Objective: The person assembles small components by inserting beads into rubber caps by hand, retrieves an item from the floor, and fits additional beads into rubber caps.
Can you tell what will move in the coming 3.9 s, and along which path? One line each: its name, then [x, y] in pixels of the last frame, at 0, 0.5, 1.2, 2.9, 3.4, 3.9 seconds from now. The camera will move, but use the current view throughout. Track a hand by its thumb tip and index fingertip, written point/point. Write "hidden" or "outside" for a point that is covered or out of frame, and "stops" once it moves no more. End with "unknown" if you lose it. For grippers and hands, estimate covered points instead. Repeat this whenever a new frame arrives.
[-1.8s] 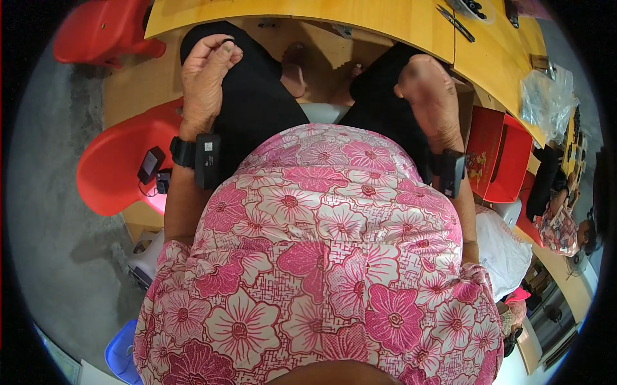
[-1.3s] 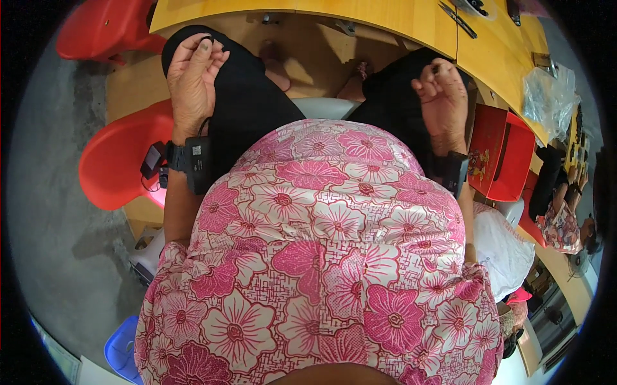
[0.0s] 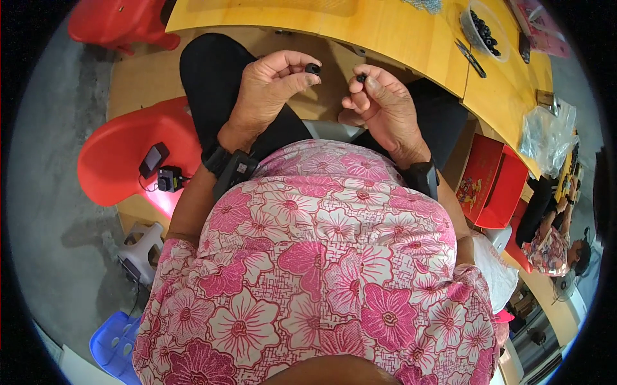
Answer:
black round cap: [312, 68] [347, 39] [383, 48] [390, 55] stops
left hand: [311, 77]/[314, 65] [344, 47]/[349, 39] [381, 55]/[384, 50] [387, 61]/[389, 56] stops
right hand: [373, 79]/[355, 68] [411, 57]/[397, 57] [407, 28]/[410, 18] [409, 30]/[414, 36] [411, 31]/[417, 29] [409, 28]/[410, 28]

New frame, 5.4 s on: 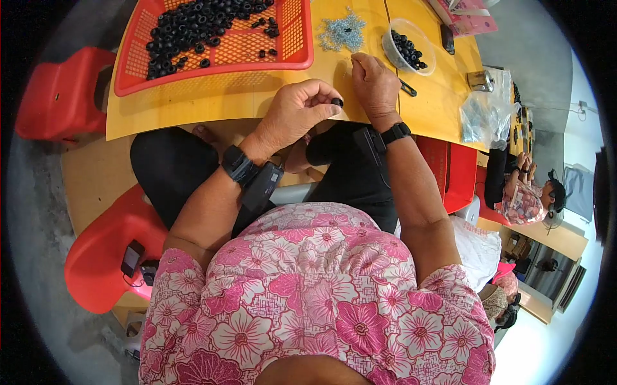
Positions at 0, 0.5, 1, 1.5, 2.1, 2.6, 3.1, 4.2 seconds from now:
small black bead insert: hidden hidden hidden hidden hidden [372, 105] [371, 105] [347, 107]
tiny metal spring: hidden [351, 62] [347, 104] hidden hidden hidden hidden hidden
right hand: [358, 62]/[358, 59] [360, 71]/[359, 67] [356, 108]/[355, 103] [353, 115]/[350, 107] [375, 100]/[363, 92] [387, 98]/[367, 98] [385, 103]/[367, 101] [352, 113]/[349, 103]

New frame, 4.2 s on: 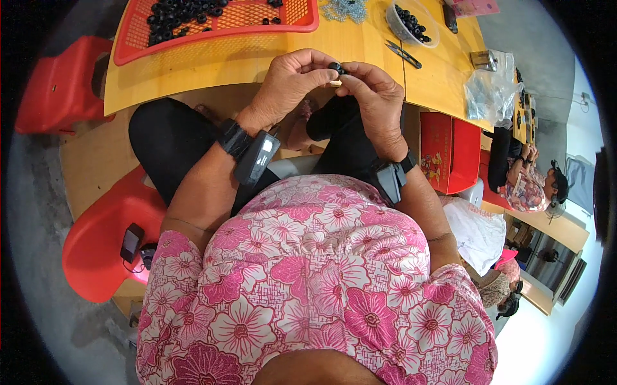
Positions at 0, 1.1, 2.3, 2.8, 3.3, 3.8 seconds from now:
black round cap: [335, 67] [338, 71] [344, 75] stops
small black bead insert: [341, 72] [360, 68] [355, 73] stops
left hand: [331, 76]/[335, 67] [336, 78]/[338, 69] [341, 83]/[345, 75] stops
right hand: [346, 78]/[343, 68] [369, 69]/[359, 63] [364, 76]/[357, 67] stops

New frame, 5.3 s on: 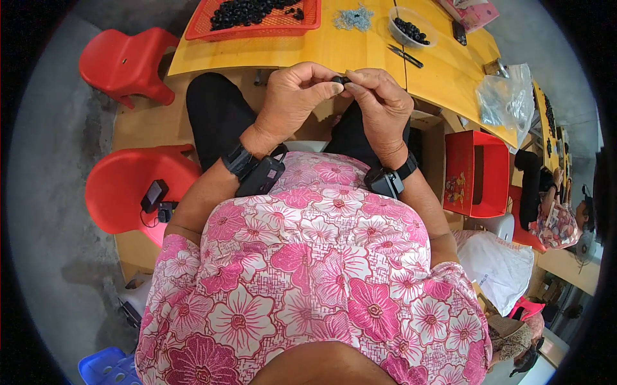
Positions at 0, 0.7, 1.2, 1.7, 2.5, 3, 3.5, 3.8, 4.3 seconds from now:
black round cap: [337, 80] [332, 74] [331, 70] [330, 69] [323, 134] [272, 106] [275, 90] stops
left hand: [334, 87]/[336, 82] [329, 81]/[331, 75] [330, 76]/[331, 70] [328, 76]/[329, 67] [318, 132]/[325, 134] [264, 110]/[274, 107] [270, 89]/[274, 92] stops
right hand: [351, 86]/[349, 77] [343, 80]/[345, 72] [349, 75]/[345, 66] [349, 72]/[341, 64] [330, 129]/[324, 134] [313, 123]/[312, 116] [337, 58]/[333, 57] [364, 27]/[363, 23] [342, 8]/[339, 2]

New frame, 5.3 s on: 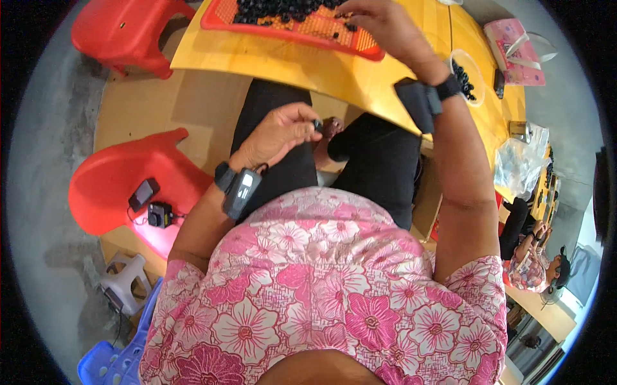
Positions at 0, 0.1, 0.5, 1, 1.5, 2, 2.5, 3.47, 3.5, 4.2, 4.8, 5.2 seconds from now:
black round cap: [317, 125] [316, 118] [353, 136] [389, 181] [388, 183] [379, 183] [378, 186] [375, 178] [375, 178] [372, 174] [371, 171] [368, 165]
small black bead insert: hidden [352, 27] [388, 137] [409, 181] [402, 185] [396, 184] [393, 185] [387, 181] [386, 181] [381, 177] [379, 173] [377, 168]
left hand: [307, 127]/[313, 123] [305, 123]/[312, 116] [340, 142]/[353, 129] [382, 190]/[387, 177] [380, 194]/[385, 181] [372, 192]/[375, 179] [373, 197]/[375, 182] [370, 185]/[372, 173] [371, 184]/[372, 173] [367, 180]/[370, 169] [368, 177]/[368, 170] [365, 173]/[365, 165]
right hand: [349, 22]/[341, 10] [364, 32]/[353, 22] [397, 140]/[391, 125] [419, 185]/[417, 171] [412, 190]/[405, 172] [406, 190]/[404, 172] [402, 190]/[399, 172] [392, 186]/[392, 173] [392, 186]/[392, 173] [383, 181]/[384, 173] [386, 173]/[385, 164] [389, 170]/[383, 157]

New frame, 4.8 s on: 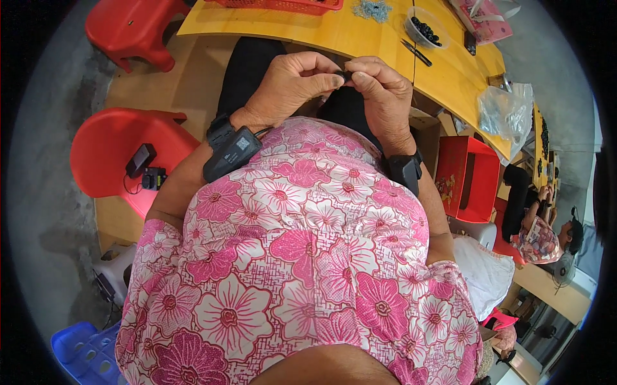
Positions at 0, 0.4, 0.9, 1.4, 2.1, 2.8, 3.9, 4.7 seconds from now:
black round cap: [340, 76] [337, 72] [338, 71] [338, 73] [336, 67] stops
left hand: [339, 79]/[339, 78] [335, 77]/[335, 74] [336, 77]/[338, 70] [337, 78]/[338, 71] [336, 75]/[338, 68] [332, 71]/[335, 66] stops
right hand: [355, 77]/[351, 66] [356, 73]/[349, 63] [357, 73]/[348, 65] [357, 72]/[346, 68] [352, 69]/[342, 62] [349, 66]/[339, 60] [354, 65]/[334, 74] [350, 67]/[330, 71]

